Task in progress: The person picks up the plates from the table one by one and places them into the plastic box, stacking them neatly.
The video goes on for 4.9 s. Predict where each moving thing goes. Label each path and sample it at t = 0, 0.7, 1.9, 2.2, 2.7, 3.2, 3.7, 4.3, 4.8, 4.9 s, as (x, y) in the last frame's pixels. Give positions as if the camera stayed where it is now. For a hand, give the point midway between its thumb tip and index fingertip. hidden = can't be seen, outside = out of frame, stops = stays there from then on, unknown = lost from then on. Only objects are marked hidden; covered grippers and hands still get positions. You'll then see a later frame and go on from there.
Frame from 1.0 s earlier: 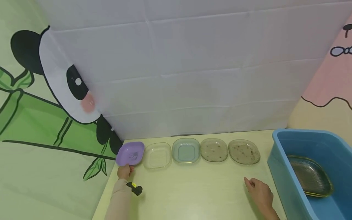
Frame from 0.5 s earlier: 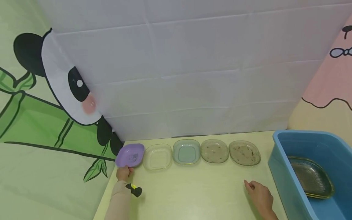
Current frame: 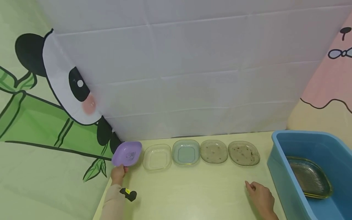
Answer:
purple panda plate: (127, 153) (143, 153) (201, 169) (205, 175) (207, 180) (208, 180) (209, 182) stops
left hand: (121, 167) (128, 167) (177, 173) (181, 179) (183, 183) (184, 184) (185, 184) stops
right hand: (242, 187) (241, 187) (240, 183) (239, 183) (237, 182) (236, 182) (231, 178) (223, 181) (221, 183) (220, 183)

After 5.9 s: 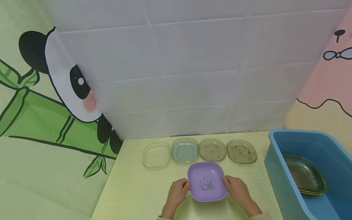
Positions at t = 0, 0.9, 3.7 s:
purple panda plate: (207, 182) (210, 143) hidden
left hand: (184, 185) (183, 184) (177, 187)
right hand: (219, 181) (224, 144) unknown

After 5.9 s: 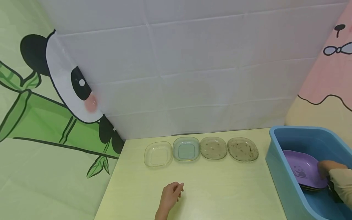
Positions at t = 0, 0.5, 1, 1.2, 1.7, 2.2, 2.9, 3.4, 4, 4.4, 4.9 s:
left hand: (178, 186) (178, 186) (178, 186) (178, 186) (177, 187) (176, 188) (177, 191) (176, 190) (156, 168) (155, 165) (154, 166)

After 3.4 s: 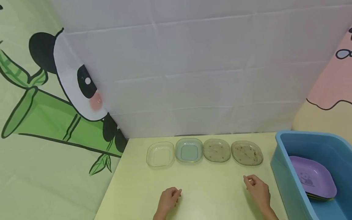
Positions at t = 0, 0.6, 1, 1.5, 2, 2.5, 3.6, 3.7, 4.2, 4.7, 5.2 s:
clear gold-rimmed plate: (161, 155) (161, 155) (161, 155) (161, 155) (161, 155) (159, 155) (183, 161) (187, 164) (207, 174) (210, 178) (212, 182)
left hand: (176, 191) (157, 169) (156, 166) (155, 166) (156, 166) (153, 167) (163, 168) (166, 169) (182, 176) (185, 179) (186, 181)
right hand: (239, 176) (238, 179) (238, 182) (238, 183) (237, 188) (236, 189) (235, 189) (235, 187) (232, 178) (229, 178) (226, 183)

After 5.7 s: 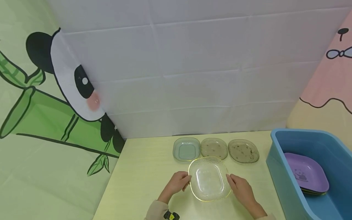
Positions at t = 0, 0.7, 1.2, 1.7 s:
clear gold-rimmed plate: (210, 178) (212, 165) (216, 138) (245, 114)
right hand: (225, 180) (227, 168) (233, 142) (267, 122)

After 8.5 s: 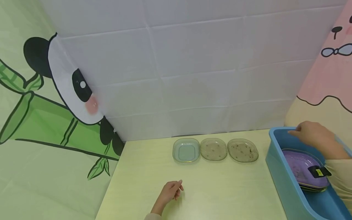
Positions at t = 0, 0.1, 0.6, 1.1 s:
right hand: (287, 134) (278, 125) (250, 112) (232, 136)

